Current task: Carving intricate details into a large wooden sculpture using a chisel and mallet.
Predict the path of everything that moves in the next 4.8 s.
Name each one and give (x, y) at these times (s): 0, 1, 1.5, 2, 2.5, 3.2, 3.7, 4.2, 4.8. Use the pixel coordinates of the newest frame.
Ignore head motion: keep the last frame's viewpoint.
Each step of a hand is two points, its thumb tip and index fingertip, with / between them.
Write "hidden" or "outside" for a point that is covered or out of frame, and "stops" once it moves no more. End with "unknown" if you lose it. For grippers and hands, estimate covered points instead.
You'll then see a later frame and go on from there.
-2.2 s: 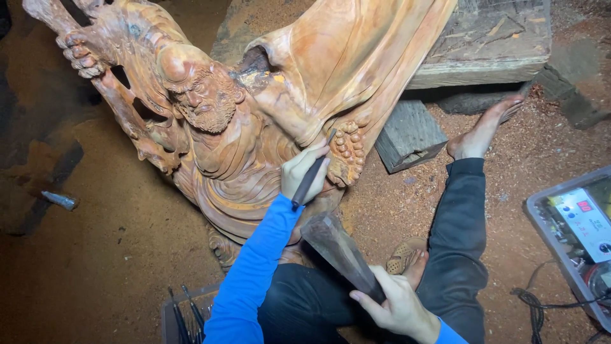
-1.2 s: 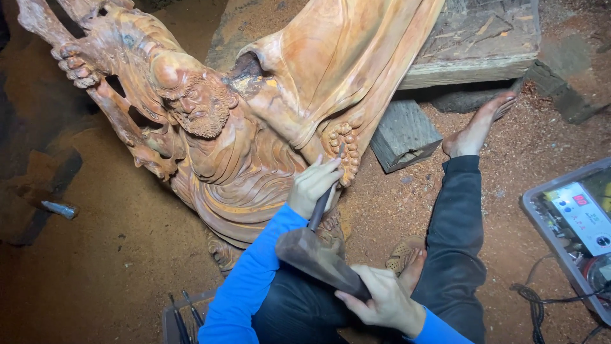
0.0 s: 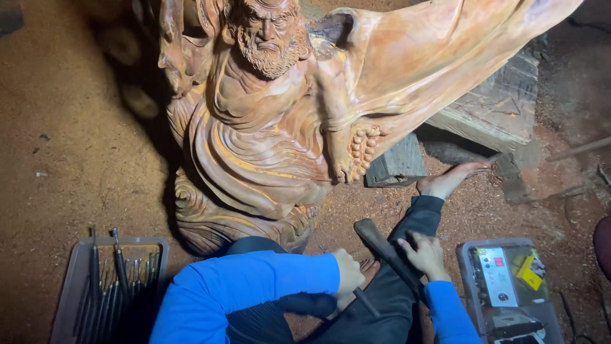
dark-handled carving chisel: (355, 290) (438, 171) (449, 145) (448, 140) (452, 145) (450, 147) (450, 207) (377, 197) (373, 172)
wooden mallet: (390, 256) (412, 245) (502, 205) (518, 178) (527, 183) (535, 189) (502, 223) (414, 257) (421, 261)
left hand: (359, 281)/(377, 264) (454, 180)/(472, 165) (475, 151)/(472, 137) (473, 139)/(469, 127) (475, 147)/(473, 134) (474, 149)/(468, 138) (468, 218)/(458, 204) (393, 198)/(392, 187) (381, 172)/(384, 167)
right hand: (400, 242)/(409, 232) (414, 259)/(418, 253) (484, 214)/(489, 205) (502, 188)/(514, 175) (502, 194)/(517, 178) (501, 200)/(523, 184) (474, 233)/(491, 220) (411, 273)/(419, 265) (416, 276)/(426, 268)

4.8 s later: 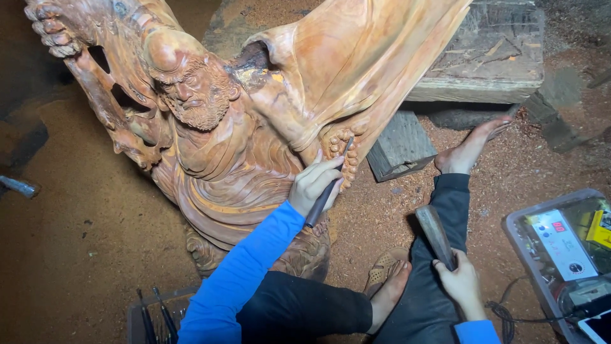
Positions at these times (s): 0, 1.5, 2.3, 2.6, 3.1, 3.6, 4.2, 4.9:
dark-handled carving chisel: (330, 183) (341, 187) (332, 189) (336, 190) (342, 191) (384, 179) (439, 163) (401, 149)
wooden mallet: (441, 247) (351, 270) (353, 275) (352, 281) (359, 252) (387, 262) (502, 215) (507, 194)
left hand: (340, 180)/(339, 176) (346, 185)/(346, 183) (342, 185)/(338, 184) (342, 184)/(342, 180) (347, 180)/(348, 175) (373, 212)/(368, 215) (453, 172)/(453, 159) (426, 145)/(418, 150)
right hand: (438, 265)/(450, 253) (364, 276)/(367, 249) (367, 293)/(368, 269) (369, 286)/(370, 261) (374, 269)/(379, 251) (395, 284)/(402, 252) (471, 218)/(490, 202) (471, 199)/(494, 180)

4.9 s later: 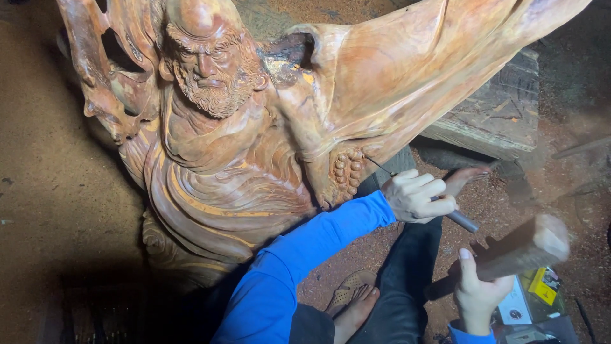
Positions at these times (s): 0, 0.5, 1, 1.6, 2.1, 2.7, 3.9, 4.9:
dark-handled carving chisel: (422, 194) (420, 193) (359, 316) (348, 317) outside outside (355, 241) (350, 237)
wooden mallet: (501, 258) (491, 254) (405, 268) (402, 270) (399, 270) (400, 277) (390, 304) (381, 306)
left hand: (449, 197)/(441, 200) (446, 197)/(440, 198) (374, 339)/(376, 328) (359, 338)/(363, 333) outside outside (381, 271)/(367, 262) (372, 261)/(362, 254)
right hand: (465, 254)/(491, 241) (450, 247)/(478, 243) (398, 283)/(419, 263) (395, 276)/(410, 271) (394, 276)/(409, 272) (394, 283)/(409, 272) (401, 304)/(409, 295) (396, 305)/(397, 286)

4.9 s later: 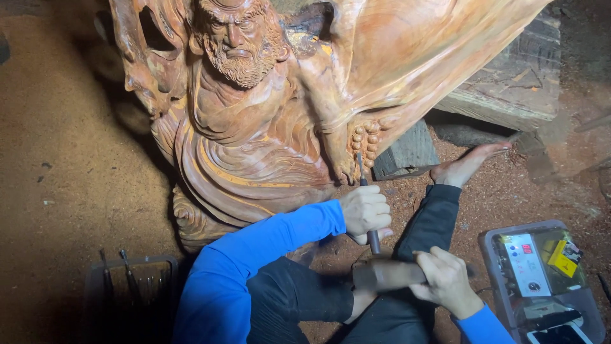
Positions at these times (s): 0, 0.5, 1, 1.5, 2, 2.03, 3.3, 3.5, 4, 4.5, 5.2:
dark-handled carving chisel: (368, 207) (391, 215) (379, 207) (390, 201) (390, 197) (388, 197) (392, 206) (388, 205) (406, 198) (404, 193) (424, 218)
wooden mallet: (399, 274) (468, 331) (447, 308) (430, 257) (426, 256) (427, 257) (436, 292) (443, 292) (456, 252) (452, 240) (433, 257)
left hand: (390, 228)/(379, 222) (403, 248)/(405, 235) (399, 229)/(396, 221) (415, 214)/(405, 210) (419, 209)/(407, 207) (418, 215)/(405, 211) (406, 228)/(403, 219) (398, 229)/(399, 218) (424, 213)/(419, 202) (422, 207)/(418, 197) (424, 219)/(431, 215)
right hand: (413, 273)/(414, 255) (502, 147)/(503, 145) (501, 149)/(505, 148) (401, 265)/(407, 257) (395, 272)/(399, 264) (395, 271)/(400, 264) (398, 275)/(403, 274) (401, 271)/(409, 276) (416, 257)/(417, 258) (414, 254)/(415, 254) (411, 278)/(413, 278)

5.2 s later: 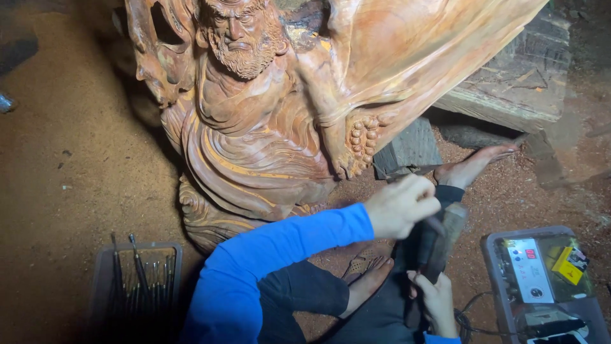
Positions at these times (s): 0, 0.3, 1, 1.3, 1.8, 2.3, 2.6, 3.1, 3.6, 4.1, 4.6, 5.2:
dark-handled carving chisel: (420, 212) (345, 125) (335, 131) (345, 173) (340, 177) (331, 165) (322, 169) (323, 166) (329, 164) (332, 166) (331, 160) (374, 166)
wooden mallet: (437, 256) (434, 276) (428, 278) (416, 274) (331, 236) (339, 241) (328, 263) (327, 261) (313, 226) (319, 225) (335, 288) (424, 237)
left hand: (421, 213)/(427, 209) (356, 134)/(356, 125) (346, 140)/(344, 131) (352, 173)/(357, 164) (353, 174)/(352, 165) (344, 176)/(343, 164) (338, 168)/(339, 160) (338, 168)/(338, 161) (339, 167)/(340, 162) (341, 171)/(337, 163) (348, 163)/(347, 151) (366, 161)/(378, 150)
right hand: (414, 276)/(416, 277) (418, 299)/(422, 303) (413, 300)/(416, 301) (403, 303)/(411, 288) (342, 278)/(351, 254) (342, 289)/(349, 269) (333, 307)/(343, 281) (332, 306)/(341, 277) (324, 277)/(335, 248) (326, 275)/(337, 242) (341, 335)/(351, 302) (408, 283)/(430, 255)

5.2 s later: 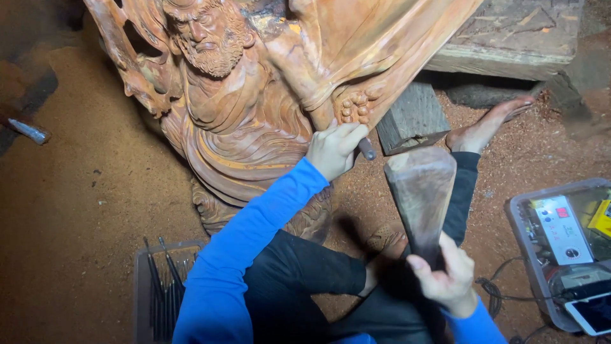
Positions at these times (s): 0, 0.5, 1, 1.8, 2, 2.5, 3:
dark-handled carving chisel: (364, 145) (333, 134) (302, 123) (398, 197) (416, 162) (392, 146) (368, 139)
wooden mallet: (423, 210) (411, 179) (447, 245) (466, 249) (517, 223) (485, 193) (524, 188)
left hand: (357, 142)/(365, 128) (351, 138)/(372, 115) (318, 127)/(317, 117) (399, 200)/(406, 187) (445, 159)/(433, 161) (413, 129)/(403, 144) (382, 121)/(376, 138)
right hand: (410, 258)/(430, 228) (412, 221)/(418, 195) (437, 267)/(439, 261) (451, 268)/(449, 261) (465, 251)/(479, 234) (460, 223)/(470, 199) (472, 199)/(480, 194)

